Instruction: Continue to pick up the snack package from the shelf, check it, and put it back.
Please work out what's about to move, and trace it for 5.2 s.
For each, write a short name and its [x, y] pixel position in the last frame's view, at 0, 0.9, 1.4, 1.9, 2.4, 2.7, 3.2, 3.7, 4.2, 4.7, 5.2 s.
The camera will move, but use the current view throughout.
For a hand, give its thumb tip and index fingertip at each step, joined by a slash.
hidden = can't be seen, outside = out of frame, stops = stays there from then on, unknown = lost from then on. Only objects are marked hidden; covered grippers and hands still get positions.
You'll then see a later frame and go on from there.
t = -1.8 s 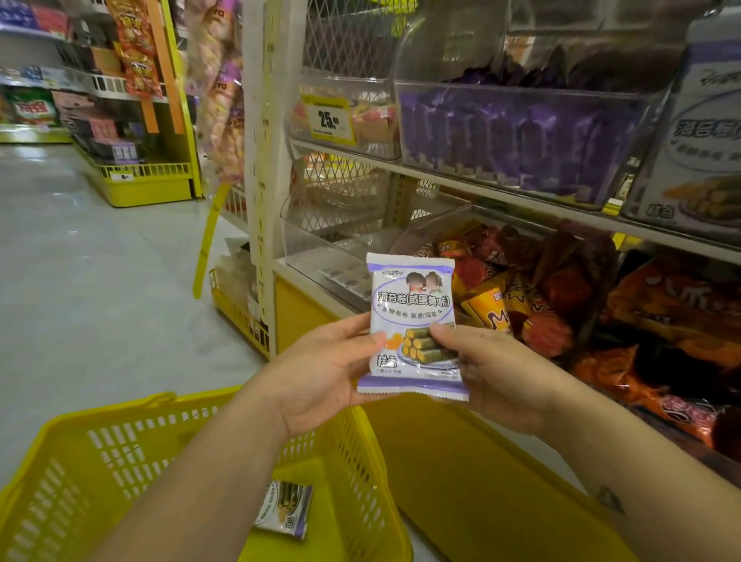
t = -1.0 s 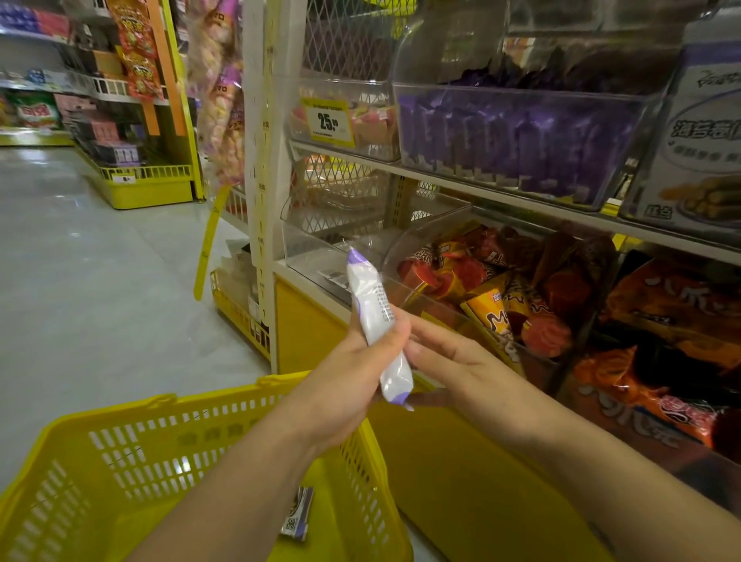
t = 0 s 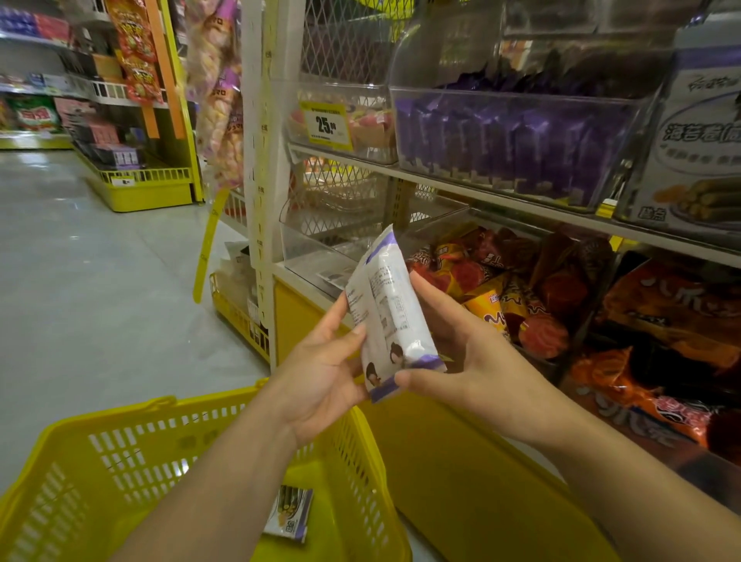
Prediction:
white and purple seaweed roll packet: [390, 315] [397, 308] [420, 318] [393, 337] [390, 346] [397, 340] [403, 332] [417, 313] [641, 318] hidden hidden
left hand: [375, 331]/[369, 281] [387, 379]/[366, 259] [418, 367]/[401, 263] [379, 339]/[350, 263] [351, 309]/[374, 296] [377, 336]/[373, 284] [401, 367]/[361, 266] [454, 346]/[417, 265] [654, 335]/[626, 288] unknown
right hand: [395, 383]/[402, 269] [448, 313]/[416, 289] [419, 342]/[412, 300] [375, 387]/[379, 308] [370, 388]/[367, 320] [386, 371]/[380, 318] [391, 367]/[387, 308] [439, 322]/[409, 288] [713, 296]/[703, 167] unknown

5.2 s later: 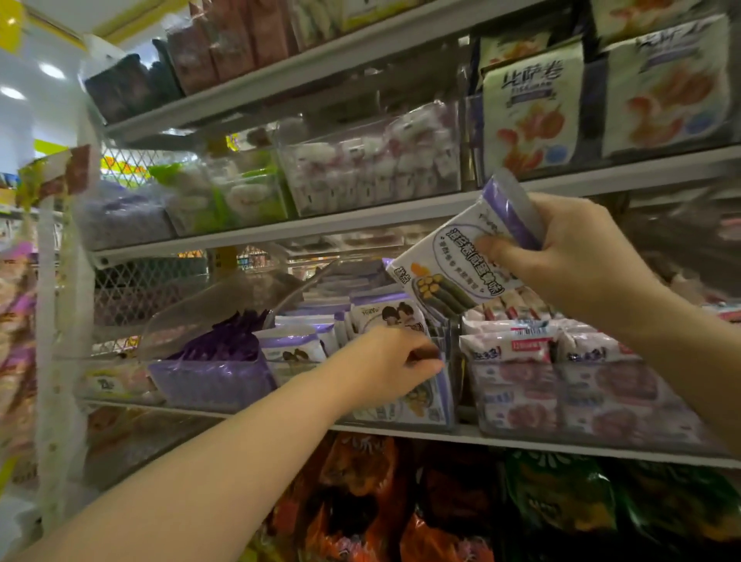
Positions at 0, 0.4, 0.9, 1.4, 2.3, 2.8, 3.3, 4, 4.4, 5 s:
white and purple seaweed roll packet: [465, 253] [444, 269] [423, 275] [396, 325] [371, 345] [377, 344] [384, 343] [374, 316] [396, 358] [380, 378]
white and purple seaweed roll packet: [399, 403] [399, 403] [386, 347] [273, 316] [230, 353] [228, 359] [214, 365] [227, 362] [206, 374] [203, 419]
left hand: [441, 360]/[435, 362] [449, 358]/[433, 371] [388, 310]/[393, 302] [237, 264]/[245, 269] [190, 299]/[205, 303] [185, 302]/[202, 301] [172, 310]/[189, 311] [187, 303]/[201, 306] [165, 316]/[181, 317] [172, 358]/[192, 353]
right hand: [477, 235]/[488, 244] [455, 250]/[463, 256] [429, 260]/[445, 270] [397, 315]/[421, 305] [378, 358]/[369, 344] unknown

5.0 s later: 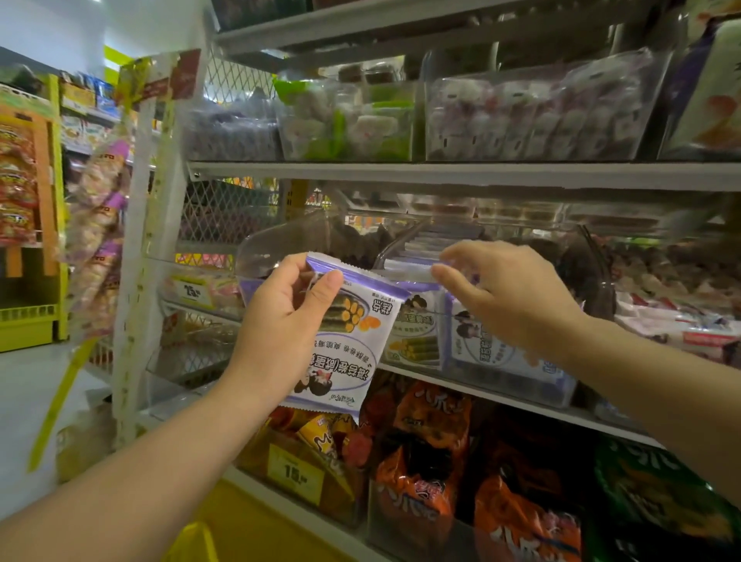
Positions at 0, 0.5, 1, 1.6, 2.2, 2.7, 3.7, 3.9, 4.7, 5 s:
white and purple seaweed roll packet: [342, 338] [254, 445] [234, 456] [237, 467] [254, 460] [242, 444] [227, 429] [232, 431] [227, 465] [227, 465]
left hand: [336, 271]/[344, 271] [269, 396]/[271, 366] [187, 454]/[198, 439] [182, 480]/[207, 456] [186, 519]/[213, 425] [177, 472]/[192, 424] [182, 453]/[170, 410] [183, 454]/[181, 421] [186, 472]/[196, 437] [185, 471]/[188, 429]
right hand: [428, 261]/[433, 257] [275, 402]/[275, 394] [284, 414]/[267, 429] [279, 423]/[266, 439] [310, 423]/[297, 441] [291, 426]/[275, 433] [284, 448]/[275, 453] [297, 434]/[267, 449] [270, 442]/[261, 429] [282, 434]/[270, 420]

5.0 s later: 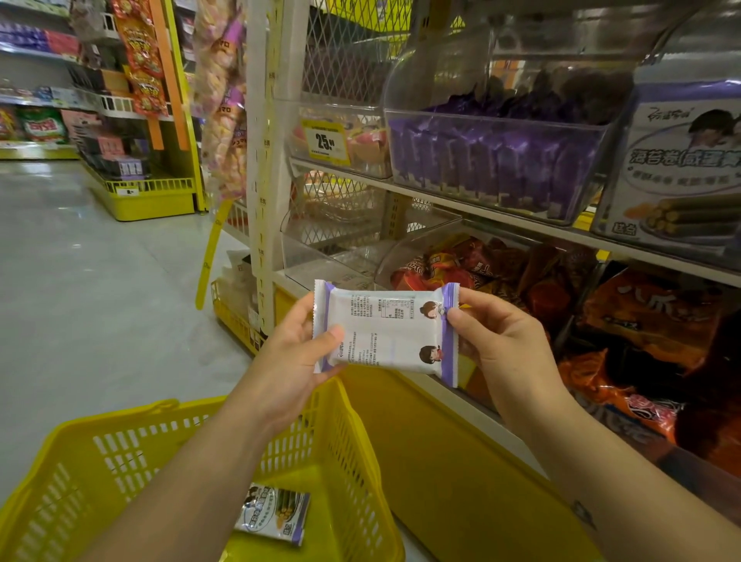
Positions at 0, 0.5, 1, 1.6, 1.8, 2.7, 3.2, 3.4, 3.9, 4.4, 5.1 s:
white and purple seaweed roll packet: [386, 331] [368, 319] [384, 324] [365, 341] [384, 386] [378, 349] [395, 358] [397, 355] [404, 321] [566, 322] hidden
left hand: [340, 329]/[341, 288] [326, 321]/[318, 278] [301, 282]/[343, 284] [329, 327]/[332, 291] [354, 354]/[362, 302] [342, 338]/[355, 307] [399, 375]/[357, 282] [406, 384]/[356, 280] [403, 301]/[420, 293] [547, 280]/[570, 268] outside
right hand: [450, 309]/[440, 290] [432, 346]/[421, 304] [446, 358]/[438, 313] [423, 351]/[410, 322] [407, 372]/[392, 359] [374, 378]/[382, 354] [388, 366]/[397, 347] [389, 365]/[397, 345] [413, 318]/[411, 307] [569, 303]/[599, 256] unknown

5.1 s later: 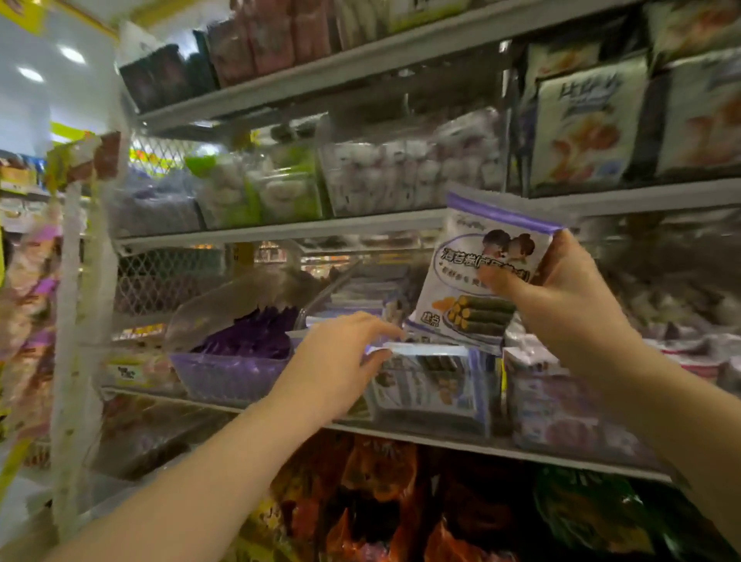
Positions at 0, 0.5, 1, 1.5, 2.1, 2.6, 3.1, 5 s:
white and purple seaweed roll packet: [480, 272] [481, 241] [483, 228] [486, 225] [458, 247] [428, 276] [455, 241] [433, 365]
left hand: [392, 347]/[404, 327] [430, 369]/[444, 352] [426, 374]/[444, 349] [439, 376]/[448, 339] [432, 378]/[447, 338] [436, 372]/[443, 335] [440, 367]/[429, 336] [405, 341]/[412, 319]
right hand: [472, 267]/[491, 230] [471, 239]/[480, 196] [475, 228]/[485, 185] [476, 228]/[489, 181] [450, 245]/[450, 211] [422, 267]/[415, 249] [451, 242]/[437, 217] [407, 385]/[423, 367]

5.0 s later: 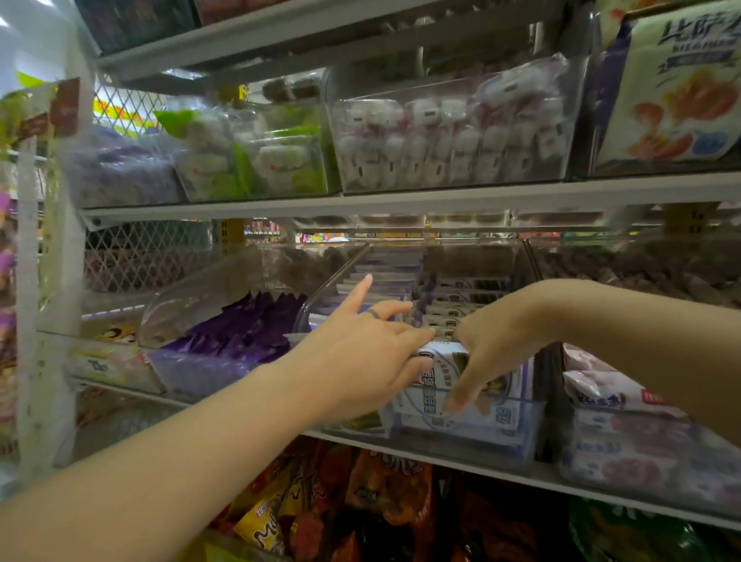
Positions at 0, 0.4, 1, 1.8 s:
white and purple seaweed roll packet: [463, 380] [468, 383] [465, 384] [462, 409]
left hand: [433, 354]/[437, 322] [430, 369]/[436, 320] [428, 361]/[439, 317] [443, 415]/[436, 343]
right hand: [436, 409]/[448, 378] [447, 405]/[455, 394] [442, 409]/[452, 381] [453, 439]/[430, 337]

